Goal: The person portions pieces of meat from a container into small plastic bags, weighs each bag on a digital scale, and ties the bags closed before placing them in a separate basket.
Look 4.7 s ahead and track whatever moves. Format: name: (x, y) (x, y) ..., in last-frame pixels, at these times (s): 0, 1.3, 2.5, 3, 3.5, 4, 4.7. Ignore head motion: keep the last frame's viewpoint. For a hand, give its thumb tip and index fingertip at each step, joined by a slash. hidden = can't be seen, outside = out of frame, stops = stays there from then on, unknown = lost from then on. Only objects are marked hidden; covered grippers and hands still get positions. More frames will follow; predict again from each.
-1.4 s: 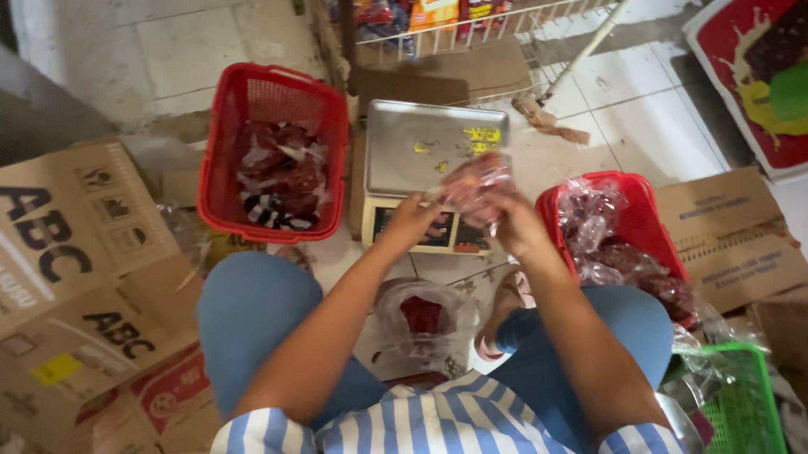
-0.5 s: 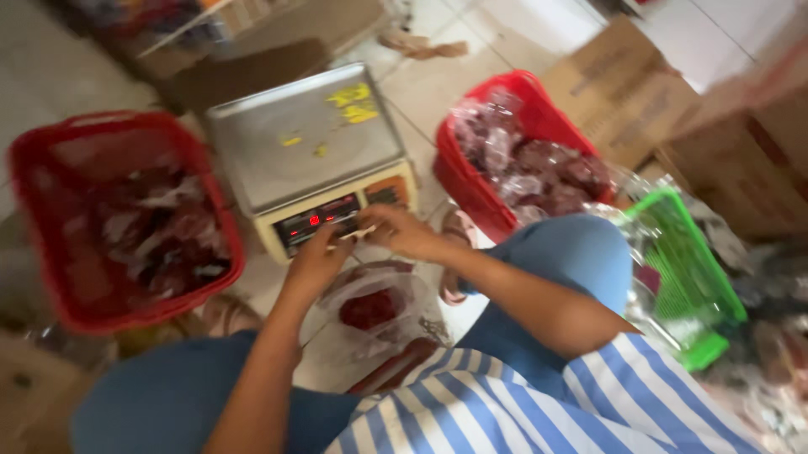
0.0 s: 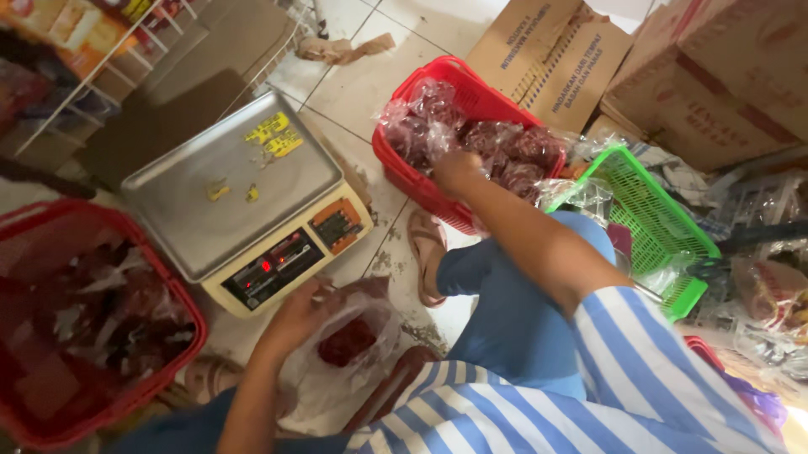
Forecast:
small clear plastic bag of meat: (439, 145) (264, 214) (222, 210) (231, 223) (251, 241) (273, 250) (266, 258)
left hand: (338, 304)/(332, 282) (276, 247)/(236, 215) (294, 292)/(260, 261) (265, 264)/(257, 256) (208, 261)/(212, 252) (238, 254)/(247, 247) (223, 247)/(233, 248)
right hand: (438, 182)/(444, 175) (234, 176)/(221, 173) (318, 275)/(267, 234) (271, 256)/(257, 249) (271, 230)/(257, 228) (253, 214)/(246, 219) (345, 309)/(339, 310)

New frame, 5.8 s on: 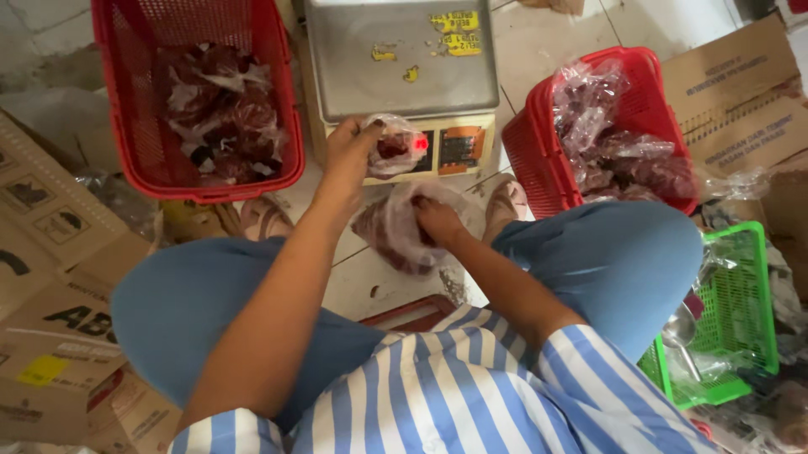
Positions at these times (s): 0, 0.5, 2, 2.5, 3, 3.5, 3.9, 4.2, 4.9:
small clear plastic bag of meat: (394, 146) (413, 145) (441, 159) (427, 160) (428, 173) (423, 84) (422, 52) (424, 48) (422, 102)
large open plastic bag of meat: (407, 227) (407, 255) (411, 269) stops
left hand: (377, 122)/(379, 129) (400, 119)/(405, 124) (444, 151)/(447, 129) (419, 140)/(427, 126) (421, 140)/(429, 130) (396, 119)/(396, 97) (393, 126)/(392, 113) (388, 132)/(386, 119) (399, 129)/(385, 106)
right hand: (422, 223)/(415, 206) (406, 261)/(397, 257) (454, 137)/(448, 132) (436, 151)/(425, 147) (452, 152)/(452, 117) (448, 56)/(435, 41) (449, 125)/(444, 88) (451, 129)/(454, 80) (449, 90)/(441, 79)

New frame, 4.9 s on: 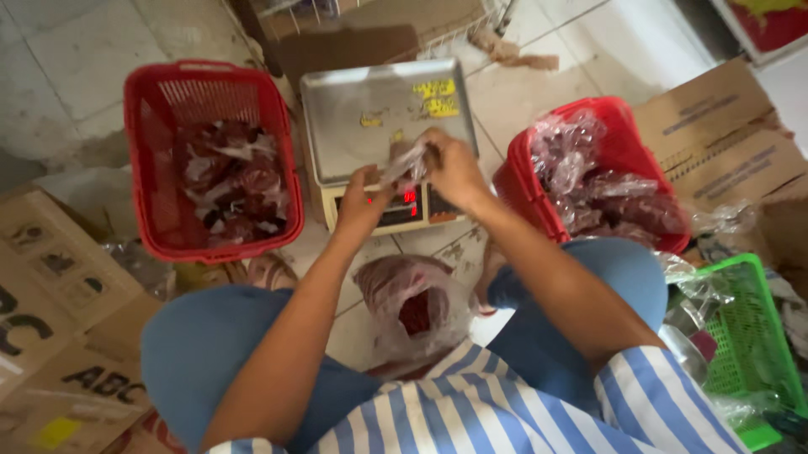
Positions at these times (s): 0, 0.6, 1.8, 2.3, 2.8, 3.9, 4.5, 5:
small clear plastic bag of meat: (408, 164) (392, 225) (406, 219) (404, 232) (403, 215) (399, 209) (411, 129) (391, 125)
left hand: (390, 187)/(377, 169) (388, 184)/(389, 182) (415, 226)/(398, 178) (410, 225)/(412, 189) (403, 214)/(408, 199) (397, 206)/(397, 186) (389, 189)/(371, 166) (388, 192)/(370, 174)
right hand: (428, 153)/(421, 145) (409, 201)/(400, 193) (429, 198)/(413, 180) (418, 212)/(410, 203) (445, 181)/(436, 173) (442, 252)/(437, 218) (430, 128)/(420, 108) (433, 185)/(428, 161)

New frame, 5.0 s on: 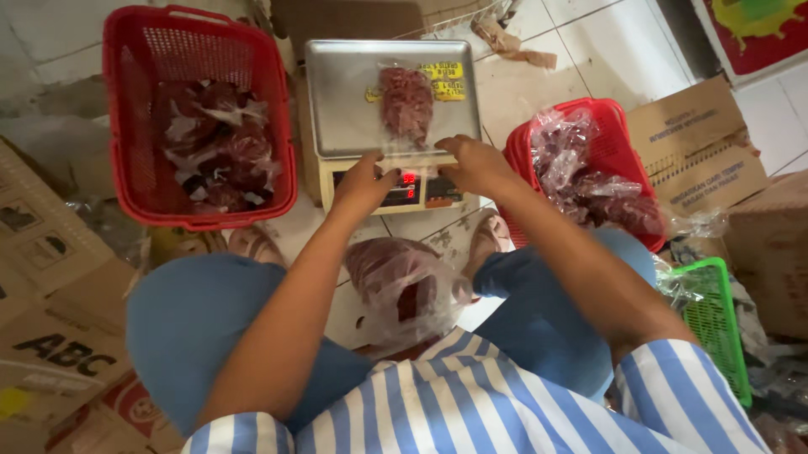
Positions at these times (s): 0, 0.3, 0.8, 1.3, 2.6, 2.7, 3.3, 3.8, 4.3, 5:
small clear plastic bag of meat: (405, 106) (408, 104) (411, 116) (431, 212) (437, 187) (435, 187) (414, 214) (415, 201) stops
left hand: (398, 175)/(379, 155) (390, 178)/(377, 160) (401, 187)/(375, 153) (437, 195)/(428, 163) (418, 204)/(407, 193) (420, 202)/(405, 191) (418, 201)/(408, 193) (406, 185)/(397, 177) (400, 181)/(404, 174) (415, 183)/(422, 167)
right hand: (444, 172)/(440, 146) (439, 185)/(439, 139) (441, 138)/(438, 131) (460, 173)/(453, 171) (472, 166)/(461, 160) (470, 168)/(463, 161) (463, 179)/(453, 174) (446, 183)/(438, 178) (446, 184)/(434, 176) (440, 205)/(435, 188)

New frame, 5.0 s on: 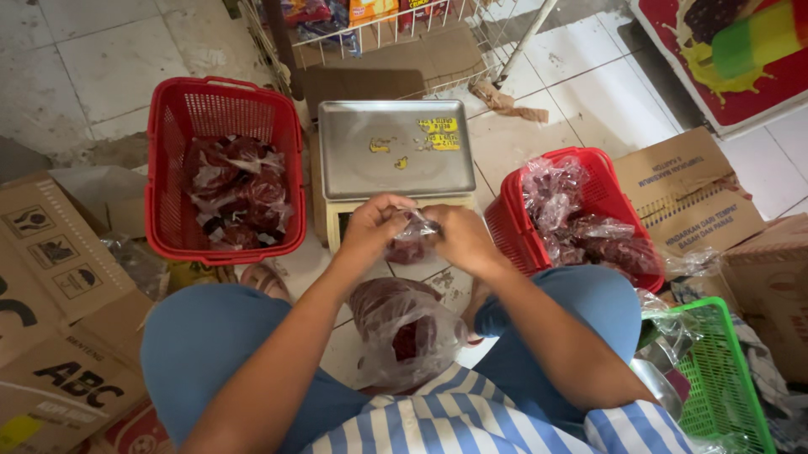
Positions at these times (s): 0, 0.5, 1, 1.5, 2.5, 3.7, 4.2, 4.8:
small clear plastic bag of meat: (409, 240) (418, 236) (411, 278) (411, 287) (377, 282) (404, 221) (407, 238) (414, 239)
left hand: (406, 220)/(413, 206) (435, 253)/(427, 222) (428, 239)/(425, 247) (431, 250)/(438, 256) (410, 258)/(401, 245) (388, 216)/(388, 207) (399, 217)/(397, 208) (396, 212)/(396, 214)
right hand: (431, 241)/(426, 225) (426, 223)/(414, 215) (498, 165)/(493, 152) (453, 181)/(435, 186) (456, 251)/(453, 256) (417, 224)/(406, 210) stops

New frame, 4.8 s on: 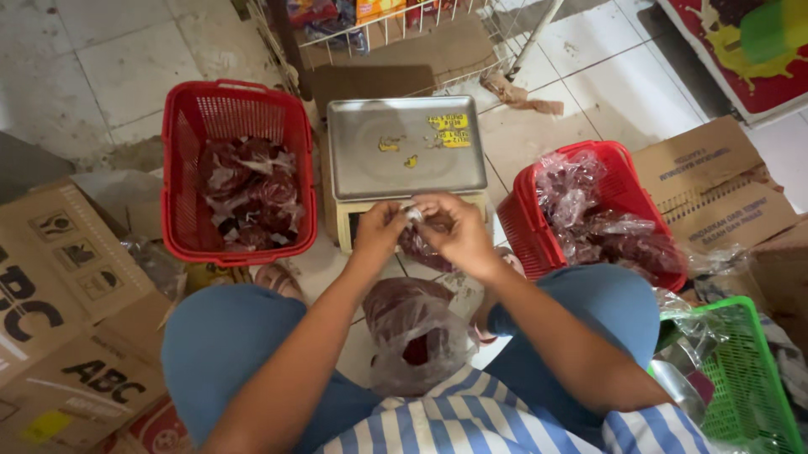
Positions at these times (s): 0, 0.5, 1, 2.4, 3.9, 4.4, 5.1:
small clear plastic bag of meat: (425, 242) (431, 241) (430, 233) (405, 267) hidden hidden hidden
left hand: (407, 214)/(408, 216) (420, 226)/(422, 207) (419, 216)/(424, 202) (398, 193)/(394, 190) (383, 175)/(327, 151) (429, 243)/(418, 215) (422, 231)/(419, 214)
right hand: (422, 231)/(417, 209) (430, 220)/(428, 205) (432, 215)/(435, 208) (407, 240)/(410, 248) (433, 190)/(421, 176) (510, 220)/(511, 213) (593, 184)/(595, 186)

